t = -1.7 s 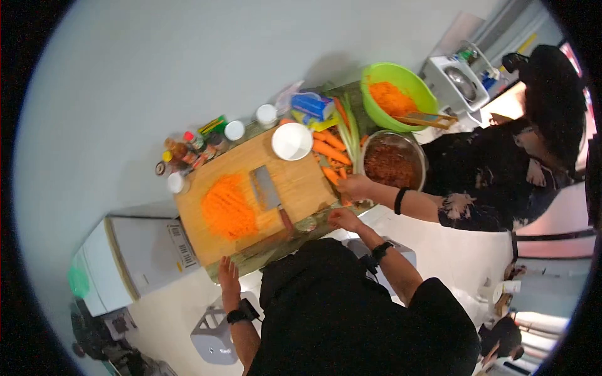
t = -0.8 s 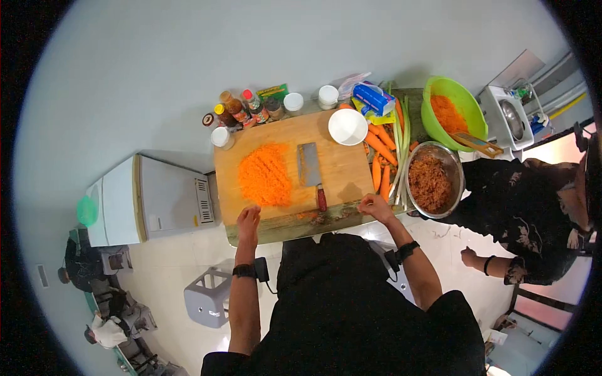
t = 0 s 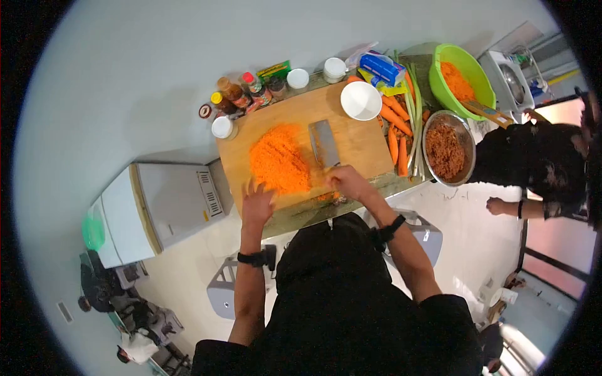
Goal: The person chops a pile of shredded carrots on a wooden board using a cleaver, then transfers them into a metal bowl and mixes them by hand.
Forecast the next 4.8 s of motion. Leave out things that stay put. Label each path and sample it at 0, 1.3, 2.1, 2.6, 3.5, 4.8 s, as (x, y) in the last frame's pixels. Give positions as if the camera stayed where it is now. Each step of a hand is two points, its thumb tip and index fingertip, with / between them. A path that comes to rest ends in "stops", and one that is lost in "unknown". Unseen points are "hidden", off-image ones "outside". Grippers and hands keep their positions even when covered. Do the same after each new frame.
small white bowl: (361, 101) (361, 101) (361, 101) (361, 101) (358, 95) (360, 76)
large steel wok-style bowl with black handles: (513, 84) (513, 84) (513, 84) (513, 84) (513, 84) (449, 140)
left hand: (273, 191)/(269, 184) (309, 204)/(313, 203) (304, 220)/(307, 220) (280, 224)/(285, 222) (269, 259)/(272, 256) (354, 90)/(355, 89)
right hand: (329, 181)/(327, 181) (441, 206)/(440, 204) (457, 185)/(454, 183) (409, 177)/(405, 175) (366, 107)/(363, 107) (457, 187)/(455, 182)

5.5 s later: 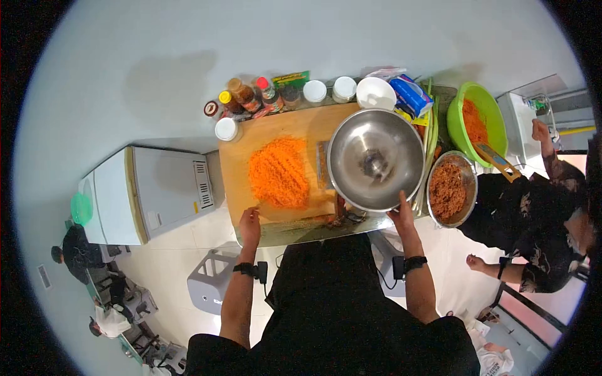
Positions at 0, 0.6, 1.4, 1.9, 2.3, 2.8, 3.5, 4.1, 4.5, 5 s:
cleaver with a dark red handle: (325, 171) (323, 172) (315, 179) (292, 161) (287, 158) (299, 165) (398, 159) (409, 165) (383, 170) (317, 192)
pile of chopped shredded carrot: (279, 173) (279, 173) (285, 172) (284, 168) (281, 164) (287, 163) (380, 158) (381, 160) (381, 160) (284, 177)
left hand: (256, 214)/(256, 208) (301, 216)/(309, 206) (269, 163)/(263, 151) (284, 163)/(276, 149) (287, 163)/(276, 147) (297, 168)/(283, 150) (373, 160)/(370, 145) (353, 169)/(356, 164) (352, 181)/(351, 176) (278, 140)/(278, 129)
right hand: (401, 195)/(394, 197) (324, 210)/(333, 200) (322, 205)/(324, 210) (302, 189)/(306, 193) (298, 187)/(302, 194) (308, 195)/(312, 201) (399, 186)/(404, 190) (405, 191)/(410, 196) (387, 195)/(391, 195) (327, 221)/(334, 220)

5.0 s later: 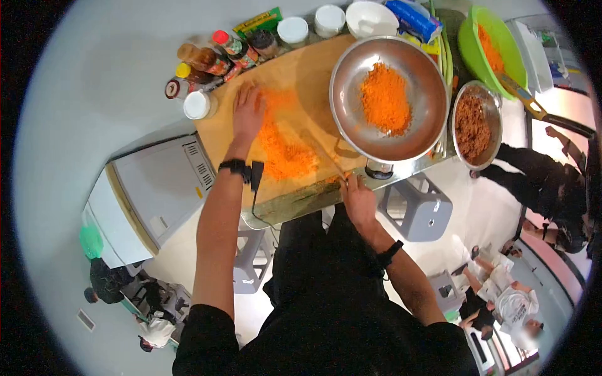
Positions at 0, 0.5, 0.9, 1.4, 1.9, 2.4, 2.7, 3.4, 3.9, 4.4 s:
cleaver with a dark red handle: (325, 157) (321, 126) (281, 163) (282, 150) (308, 165) (337, 160) (333, 156) (308, 103) (317, 99) (267, 125)
pile of chopped shredded carrot: (280, 139) (284, 141) (277, 136) (278, 126) (283, 129) (287, 130) (281, 128) (281, 128) (287, 138) (276, 146)
left hand: (261, 98)/(258, 85) (270, 128)/(269, 113) (224, 141)/(226, 132) (211, 153)/(212, 143) (229, 155)/(230, 148) (255, 158)/(256, 151) (262, 165)/(262, 159) (241, 161)/(241, 156) (274, 121)/(272, 104) (238, 179)/(236, 170)
right hand: (342, 184)/(350, 181) (324, 159)/(335, 159) (301, 185)/(309, 185) (300, 167)/(308, 161) (328, 175)/(332, 167) (344, 188)/(353, 185) (321, 188)/(330, 185) (307, 130)/(318, 133) (318, 127)/(329, 126) (287, 141)/(299, 133)

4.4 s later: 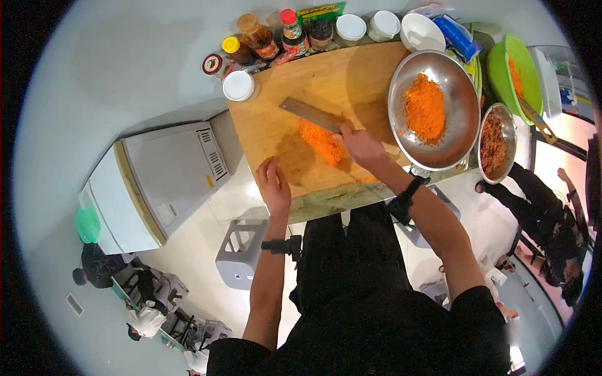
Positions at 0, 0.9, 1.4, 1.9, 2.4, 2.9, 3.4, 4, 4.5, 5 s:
cleaver with a dark red handle: (318, 118) (266, 159) (281, 140) (345, 142) (366, 143) (353, 132) (366, 128) (461, 116) (462, 123) (461, 132)
pile of chopped shredded carrot: (323, 140) (327, 134) (327, 134) (327, 134) (337, 137) (341, 119) (352, 121) (433, 108) (423, 108) (423, 108)
left hand: (278, 170)/(277, 160) (307, 188)/(309, 180) (304, 186)/(308, 180) (287, 156)/(285, 141) (325, 124)/(315, 108) (345, 117)/(335, 102) (354, 114)/(344, 95) (442, 119)/(437, 105) (423, 125)/(423, 116) (460, 155)/(456, 132)
right hand: (338, 137)/(349, 131) (288, 193)/(286, 183) (289, 173)/(291, 164) (358, 171)/(351, 185) (370, 164)/(377, 163) (355, 154)/(362, 155) (370, 157)/(376, 157) (469, 146)/(471, 147) (466, 158)/(470, 152) (465, 161)/(463, 163)

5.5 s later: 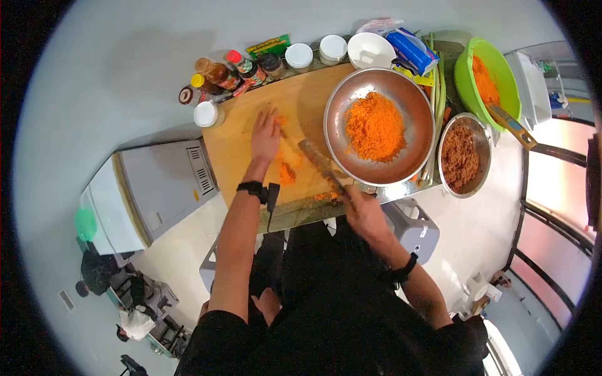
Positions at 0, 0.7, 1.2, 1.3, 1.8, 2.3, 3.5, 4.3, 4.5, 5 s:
cleaver with a dark red handle: (325, 168) (278, 122) (301, 136) (297, 144) (311, 160) (312, 168) (406, 145) (411, 139) (416, 136) (411, 138)
left hand: (277, 123)/(276, 110) (243, 160)/(239, 149) (259, 145)/(257, 129) (272, 153)/(272, 137) (268, 167)/(262, 153) (283, 159)/(275, 144) (384, 122)/(384, 101) (422, 156)/(422, 135) (408, 153)/(403, 132) (392, 158)/(404, 138)
right hand: (347, 201)/(349, 192) (304, 156)/(294, 133) (320, 174)/(309, 146) (320, 181)/(310, 153) (319, 185)/(323, 181) (317, 191)/(325, 188) (407, 173)/(401, 177) (416, 165)/(412, 171) (419, 156)/(413, 159) (409, 161)/(414, 148)

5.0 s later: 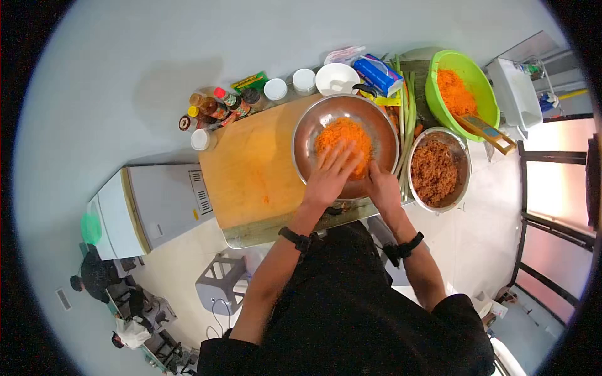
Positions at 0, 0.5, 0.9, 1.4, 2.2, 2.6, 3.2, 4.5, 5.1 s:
cleaver with a dark red handle: (369, 155) (346, 167) (345, 177) (379, 172) (379, 174) (385, 180) (287, 207) (231, 200) (266, 180)
left hand: (346, 173)/(354, 154) (348, 193)/(360, 182) (351, 191)/(366, 173) (339, 165)/(348, 144) (331, 135)/(329, 148) (349, 151)/(351, 147) (209, 182)/(213, 178) (204, 214)/(210, 211) (212, 208)/(216, 205)
right hand: (369, 176)/(372, 164) (357, 200)/(366, 201) (361, 206)/(369, 205) (387, 202)/(393, 204) (381, 203)/(387, 202) (382, 211)/(388, 215) (302, 235)/(313, 232) (240, 217)/(251, 221) (265, 200)/(271, 211)

